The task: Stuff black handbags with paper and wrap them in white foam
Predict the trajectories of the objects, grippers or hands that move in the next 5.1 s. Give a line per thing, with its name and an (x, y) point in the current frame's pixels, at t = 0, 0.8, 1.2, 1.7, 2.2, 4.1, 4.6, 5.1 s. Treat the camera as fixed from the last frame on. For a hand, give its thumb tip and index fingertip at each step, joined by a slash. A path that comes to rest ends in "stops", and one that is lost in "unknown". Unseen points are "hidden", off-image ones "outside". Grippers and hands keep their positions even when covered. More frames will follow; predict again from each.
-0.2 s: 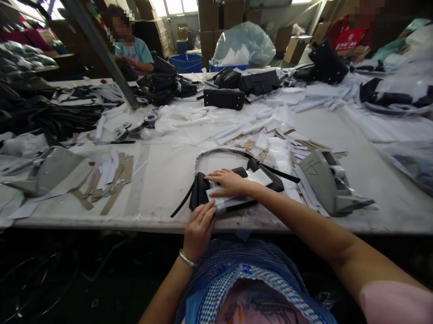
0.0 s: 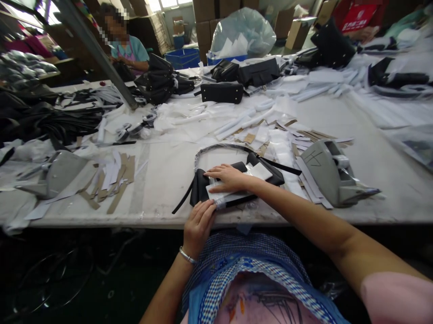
black handbag with foam wrapping: (233, 184) (232, 184) (232, 183) (233, 184) (233, 182) (245, 164) (245, 164) (221, 189)
coiled strap in plastic wrap: hidden hidden hidden hidden hidden (138, 125) (171, 129) (215, 131)
left hand: (213, 215)/(217, 206) (212, 214)/(219, 212) (216, 215)/(220, 213) (212, 217)/(221, 213) (219, 208)/(225, 197) (142, 122)/(139, 125) (165, 138)/(170, 131) (249, 246)/(265, 226)
right hand: (210, 192)/(203, 175) (210, 192)/(204, 177) (210, 192)/(205, 177) (210, 192)/(205, 176) (227, 172)/(219, 165) unknown

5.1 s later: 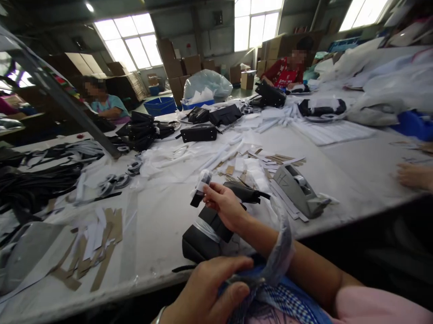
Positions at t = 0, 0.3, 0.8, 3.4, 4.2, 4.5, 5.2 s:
black handbag with foam wrapping: (215, 225) (215, 225) (209, 216) (197, 216) (195, 221) (194, 224) (193, 228)
coiled strap in plastic wrap: (201, 187) (198, 184) (213, 187) (194, 183) stops
brown and white cardboard strip: hidden hidden hidden (276, 190) (185, 184) (185, 185) (187, 191)
left hand: (244, 286)/(253, 263) (274, 292)/(285, 274) (210, 203)/(214, 199) (183, 190)/(188, 193) (191, 189)/(196, 185) (188, 191)/(189, 180) (185, 190)/(180, 179)
right hand: (203, 187)/(202, 190) (197, 183)/(198, 186) (202, 182)/(203, 187) (284, 195)/(281, 196) (194, 189)/(189, 189) (192, 187)/(189, 192) (206, 177)/(191, 186)

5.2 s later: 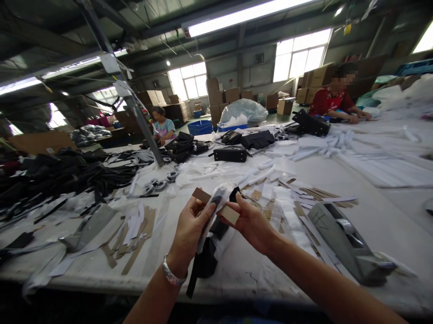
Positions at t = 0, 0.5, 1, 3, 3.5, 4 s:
black handbag with foam wrapping: (211, 245) (212, 246) (211, 248) hidden hidden (220, 233)
piece of clear tape: hidden hidden hidden hidden (388, 271) (347, 266)
left hand: (214, 204)/(211, 194) (217, 208)/(215, 204) (212, 208)/(214, 206) unknown
right hand: (233, 196)/(219, 202) (220, 207)/(214, 207) (219, 205)/(217, 211) (411, 261)/(396, 263) (384, 270)/(383, 274) (348, 265)/(343, 264)

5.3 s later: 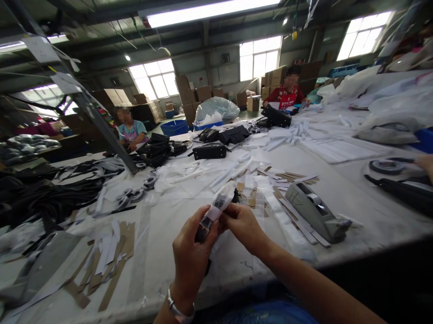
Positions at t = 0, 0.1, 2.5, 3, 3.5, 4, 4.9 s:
black handbag with foam wrapping: (218, 229) (218, 230) (286, 169) stops
black handbag with gold clasp: (210, 152) (210, 152) (210, 152) (208, 151) (208, 126) (196, 221) (213, 239)
coiled strap in plastic wrap: (221, 202) (221, 203) (266, 157) stops
left hand: (212, 222)/(206, 207) (213, 223)/(208, 209) (230, 200)/(233, 204) unknown
right hand: (214, 214)/(209, 215) (215, 213)/(210, 217) (222, 158)/(220, 154) (212, 153)/(213, 150) (212, 132)/(214, 133) (208, 239)/(202, 237) (250, 244)/(242, 219)

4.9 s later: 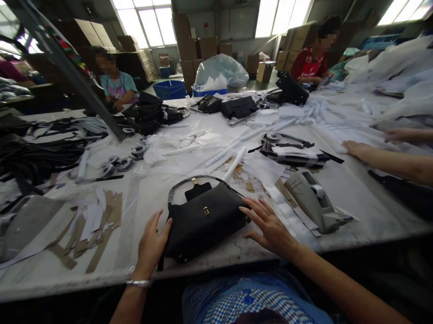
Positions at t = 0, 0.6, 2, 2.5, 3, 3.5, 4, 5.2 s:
black handbag with gold clasp: (205, 221) (207, 232) (214, 229) stops
white foam sheet: hidden hidden hidden (204, 137) (206, 156) (209, 226) (207, 244) (210, 233)
left hand: (173, 217)/(167, 209) (203, 257)/(207, 227) unknown
right hand: (244, 230)/(240, 206) (236, 245)/(222, 222) (200, 185)/(199, 187) (211, 135)/(206, 133) (217, 160)/(211, 159) (220, 224)/(224, 222) (208, 234)/(202, 223) (206, 244)/(197, 232)

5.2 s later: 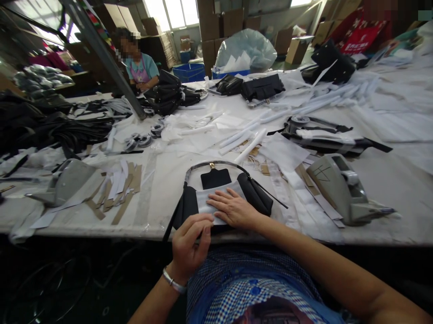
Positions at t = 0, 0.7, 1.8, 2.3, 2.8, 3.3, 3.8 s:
left hand: (209, 227)/(216, 220) (222, 222)/(223, 211) (224, 222)/(224, 213) (217, 231)/(230, 218) (214, 230)/(230, 217) (216, 230)/(229, 218) (220, 232)/(232, 218)
right hand: (215, 215)/(207, 204) (224, 208)/(221, 210) (229, 214)/(224, 213) (230, 208)/(218, 204) (210, 168)/(210, 166) (234, 209)/(217, 209) (224, 209)/(221, 212)

